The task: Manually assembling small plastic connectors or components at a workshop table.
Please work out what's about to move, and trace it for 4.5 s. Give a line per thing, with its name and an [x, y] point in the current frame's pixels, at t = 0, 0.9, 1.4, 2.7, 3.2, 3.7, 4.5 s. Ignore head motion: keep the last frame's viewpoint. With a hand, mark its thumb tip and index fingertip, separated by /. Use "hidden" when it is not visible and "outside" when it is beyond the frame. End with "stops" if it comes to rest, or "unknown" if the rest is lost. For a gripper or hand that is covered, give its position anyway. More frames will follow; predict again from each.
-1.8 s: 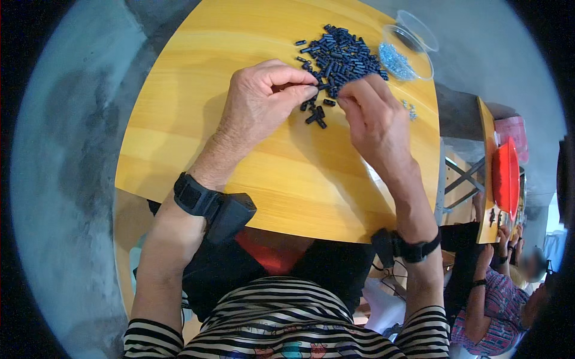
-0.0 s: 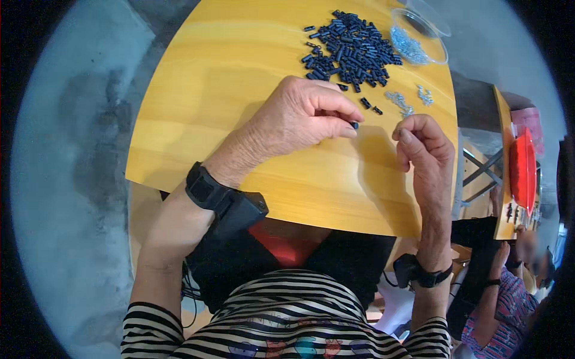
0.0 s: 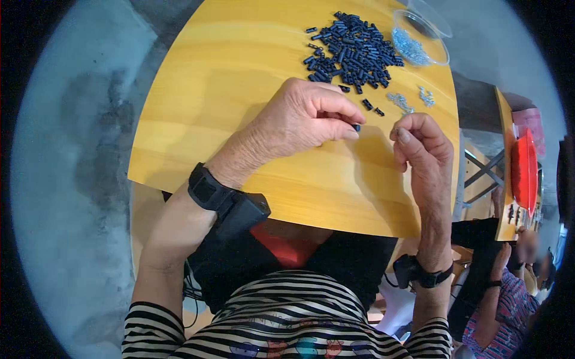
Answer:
black plastic connector housing: [357, 127] [358, 120] [358, 115] [368, 124] [370, 126] [367, 125] [364, 122]
left hand: [350, 133]/[355, 123] [346, 109]/[347, 103] [350, 108]/[355, 100] [360, 121]/[363, 119] [364, 127]/[365, 122] [360, 124]/[360, 126] [354, 117]/[358, 119]
right hand: [401, 132]/[398, 131] [383, 120]/[373, 112] [377, 123]/[366, 116] [388, 123]/[378, 118] [380, 124]/[376, 119] [371, 126]/[373, 122] [372, 125]/[370, 115]

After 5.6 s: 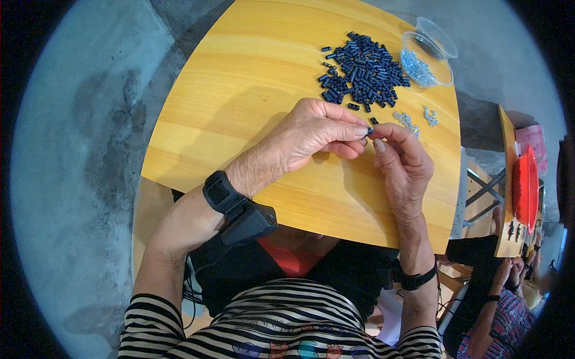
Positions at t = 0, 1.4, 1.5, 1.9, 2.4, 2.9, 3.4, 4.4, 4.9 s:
black plastic connector housing: [369, 132] [370, 138] [370, 139] [369, 140] [368, 138] [369, 141] [369, 141] [391, 137] hidden
black plastic plunger insert: hidden [387, 130] [387, 130] [385, 130] [394, 131] [390, 136] [389, 136] [411, 128] [405, 131]
left hand: [363, 126]/[366, 128] [367, 143]/[365, 142] [365, 140]/[365, 138] [366, 143]/[366, 141] [367, 141]/[366, 139] [366, 143]/[366, 139] [366, 146]/[366, 142] [388, 140]/[388, 136] unknown
right hand: [375, 145]/[378, 134] [426, 134]/[430, 127] [419, 133]/[421, 127] [394, 136]/[393, 127] [399, 129]/[396, 129] [397, 133]/[389, 127] [394, 133]/[387, 127] [413, 129]/[409, 125] [409, 131]/[404, 127]

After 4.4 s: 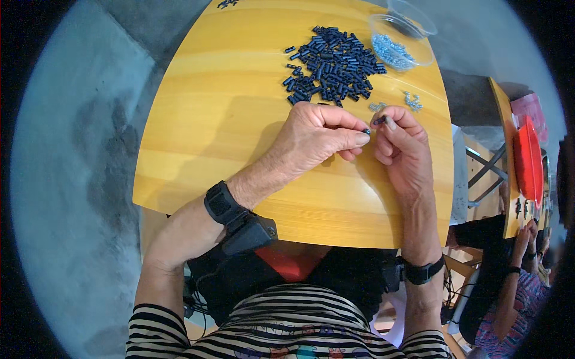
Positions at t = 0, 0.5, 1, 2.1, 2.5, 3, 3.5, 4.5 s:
black plastic plunger insert: [380, 121] [374, 125] [375, 126] [383, 120] [378, 125] [373, 128] stops
right hand: [389, 120]/[384, 116] [385, 123]/[380, 119] [383, 123]/[378, 119] [397, 118]/[390, 113] [391, 122]/[386, 116] [384, 123]/[379, 120] [382, 124]/[377, 122] [381, 124]/[376, 124]

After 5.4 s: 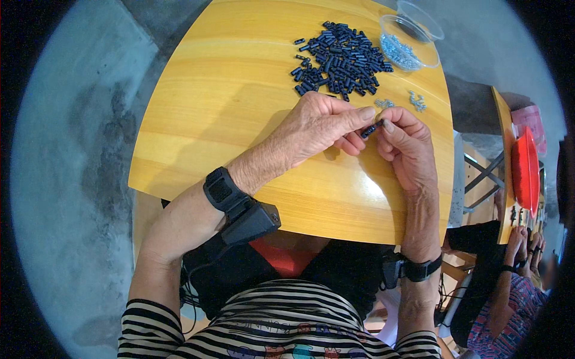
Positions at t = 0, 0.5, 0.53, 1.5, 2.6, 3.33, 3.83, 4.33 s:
left hand: [370, 113]/[364, 129] [373, 120]/[367, 130] [373, 123]/[367, 131] [369, 137]/[367, 136] [368, 130]/[368, 126] [364, 138]/[365, 133] [363, 135]/[364, 130] [363, 132]/[363, 127]
right hand: [387, 121]/[382, 120] [385, 122]/[382, 120] [385, 122]/[382, 120] [381, 124]/[379, 128] [393, 124]/[388, 120] [384, 129]/[379, 127] [382, 127]/[379, 127] [376, 127]/[374, 127]

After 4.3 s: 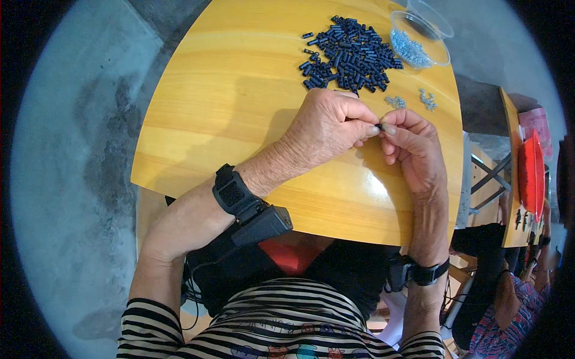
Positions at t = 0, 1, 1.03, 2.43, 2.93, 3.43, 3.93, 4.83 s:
black plastic connector housing: [377, 127] [375, 130] [376, 130] [382, 132] [377, 141] [376, 143] [379, 132] [371, 139]
left hand: [372, 130]/[372, 124] [374, 124]/[373, 124] [374, 123]/[373, 123] [381, 139]/[377, 136] [377, 129]/[377, 136] [380, 127]/[375, 138] [380, 138]/[376, 135] [367, 145]/[371, 136]
right hand: [385, 124]/[383, 125] [390, 120]/[384, 118] [390, 121]/[384, 118] [394, 124]/[384, 117] [390, 125]/[382, 125] [388, 125]/[381, 126] [384, 126]/[380, 124] [375, 134]/[373, 117]

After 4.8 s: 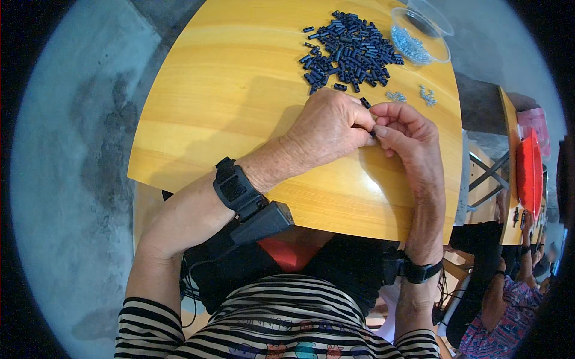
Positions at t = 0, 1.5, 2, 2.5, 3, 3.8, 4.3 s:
black plastic connector housing: [373, 134] hidden hidden [384, 138] [387, 139] [383, 131] [385, 129]
black plastic plunger insert: hidden hidden hidden [388, 139] [392, 139] [391, 125] hidden
left hand: [368, 139]/[372, 130] [369, 143]/[369, 139] [362, 143]/[362, 137] [377, 140]/[375, 133] [382, 143]/[381, 138] [385, 122]/[382, 130] [384, 135]/[383, 130]
right hand: [377, 128]/[375, 111] [391, 54]/[360, 52] [418, 71]/[377, 63] [450, 91]/[420, 77] [440, 84]/[411, 73] [396, 114]/[390, 115] [389, 122]/[389, 118]

